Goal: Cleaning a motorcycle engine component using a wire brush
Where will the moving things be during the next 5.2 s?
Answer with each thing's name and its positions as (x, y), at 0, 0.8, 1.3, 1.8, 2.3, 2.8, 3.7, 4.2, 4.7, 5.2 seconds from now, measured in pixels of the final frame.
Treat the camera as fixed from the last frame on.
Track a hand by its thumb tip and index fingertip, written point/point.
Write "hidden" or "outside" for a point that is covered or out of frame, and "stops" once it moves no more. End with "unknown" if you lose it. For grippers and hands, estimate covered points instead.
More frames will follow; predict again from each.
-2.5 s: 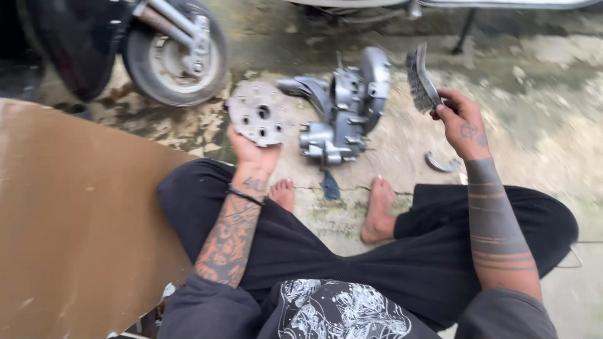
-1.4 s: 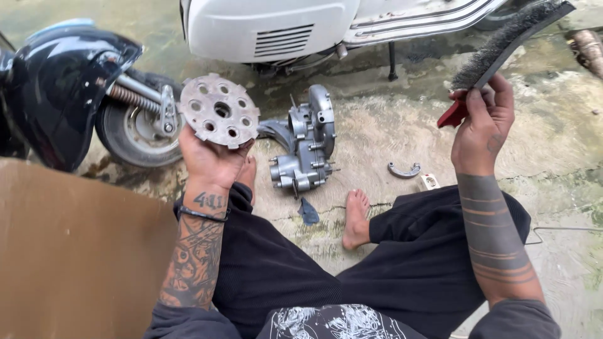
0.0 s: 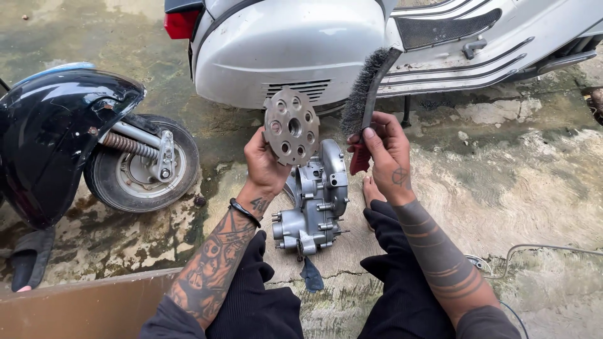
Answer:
round perforated metal clutch plate: (292, 127) (277, 133) (286, 130) (284, 132) (288, 135) (283, 136) (294, 142) stops
wire brush with red handle: (366, 108) (341, 121) (342, 120) (344, 123) (334, 134) (332, 129) stops
left hand: (292, 123)/(293, 127) (269, 127)/(272, 131) (281, 125)/(279, 133) (273, 128)/(273, 134) (279, 126)/(278, 130) (274, 122)/(283, 124) (290, 133)/(294, 131) stops
right hand: (369, 130)/(366, 117) (349, 134)/(342, 125) (353, 136)/(348, 125) (354, 139)/(350, 129) (345, 143)/(339, 135) (346, 140)/(341, 134) (344, 141)/(338, 134) stops

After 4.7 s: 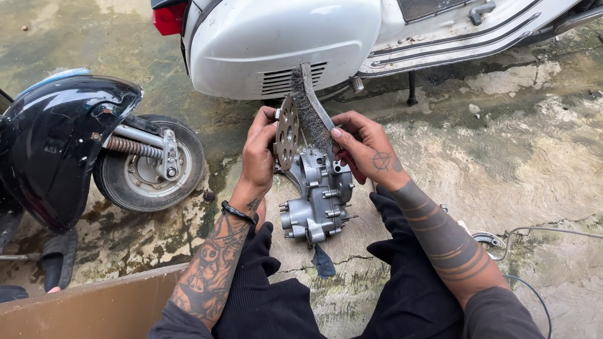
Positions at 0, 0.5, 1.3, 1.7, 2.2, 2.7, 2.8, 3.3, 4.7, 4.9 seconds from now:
round perforated metal clutch plate: (287, 133) (290, 134) (291, 135) (292, 137) (293, 136) (288, 136) (284, 134) (266, 127) (272, 131) (274, 131)
wire brush with red handle: (321, 117) (325, 116) (325, 115) (325, 115) (326, 113) (331, 110) (334, 108) (333, 107) (329, 109) (329, 109)
left hand: (279, 122)/(283, 119) (281, 125)/(284, 121) (284, 128)/(286, 123) (284, 128)/(287, 125) (285, 128)/(288, 124) (281, 120)/(291, 118) (274, 121)/(284, 120) (256, 131)/(271, 125) (264, 121)/(271, 126) (266, 122)/(273, 127)
right hand: (334, 129)/(327, 124) (335, 128)/(329, 122) (335, 128)/(329, 123) (337, 127)/(329, 123) (337, 127)/(330, 122) (340, 123)/(335, 117) (343, 120)/(338, 115) (343, 120)/(338, 107) (338, 120)/(330, 104) (338, 119)/(331, 103)

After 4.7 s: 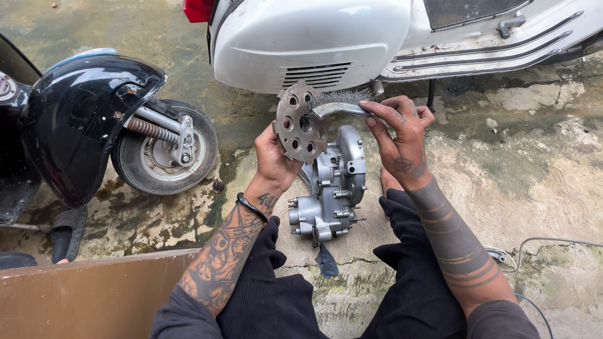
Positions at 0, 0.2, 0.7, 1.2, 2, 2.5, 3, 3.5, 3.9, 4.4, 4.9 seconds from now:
round perforated metal clutch plate: (301, 123) (303, 124) (304, 124) (305, 124) (307, 125) (308, 125) (306, 126) (308, 132) (319, 142) (308, 172) (293, 225)
wire brush with red handle: (358, 107) (358, 108) (357, 107) (357, 106) (358, 106) (358, 106) (360, 112) (373, 112) (356, 155) (392, 141) (394, 155)
left hand: (294, 113)/(301, 118) (295, 114)/(302, 120) (294, 114)/(302, 118) (294, 115)/(303, 119) (297, 114)/(304, 120) (298, 119)/(304, 121) (298, 117)/(306, 108) (297, 127)/(306, 113) (311, 137)/(321, 125) (299, 159)/(305, 160) (286, 215)/(298, 223)
right hand: (366, 119)/(360, 102) (366, 118)/(360, 101) (365, 118)/(360, 101) (365, 117)/(360, 99) (365, 117)/(361, 100) (364, 116)/(360, 99) (367, 119)/(360, 106) (383, 120)/(377, 109) (370, 156)/(363, 145) (403, 148)/(397, 140) (406, 163)/(403, 157)

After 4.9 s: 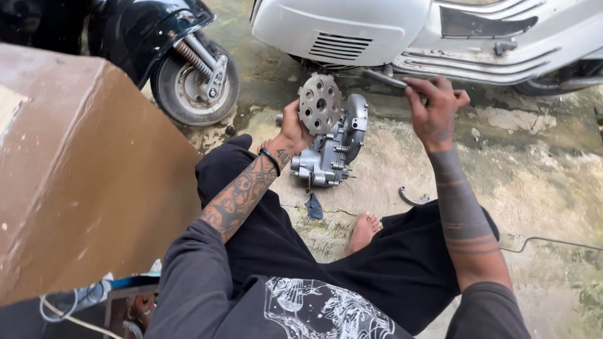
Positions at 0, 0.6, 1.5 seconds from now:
round perforated metal clutch plate: (319, 105) (301, 121) (346, 108)
wire brush with red handle: (396, 83) (338, 101) (366, 111)
left hand: (316, 94)/(323, 104) (294, 111)/(302, 117) (338, 96)/(347, 96)
right hand: (403, 91)/(402, 85) (345, 105)/(343, 98) (372, 112)/(373, 108)

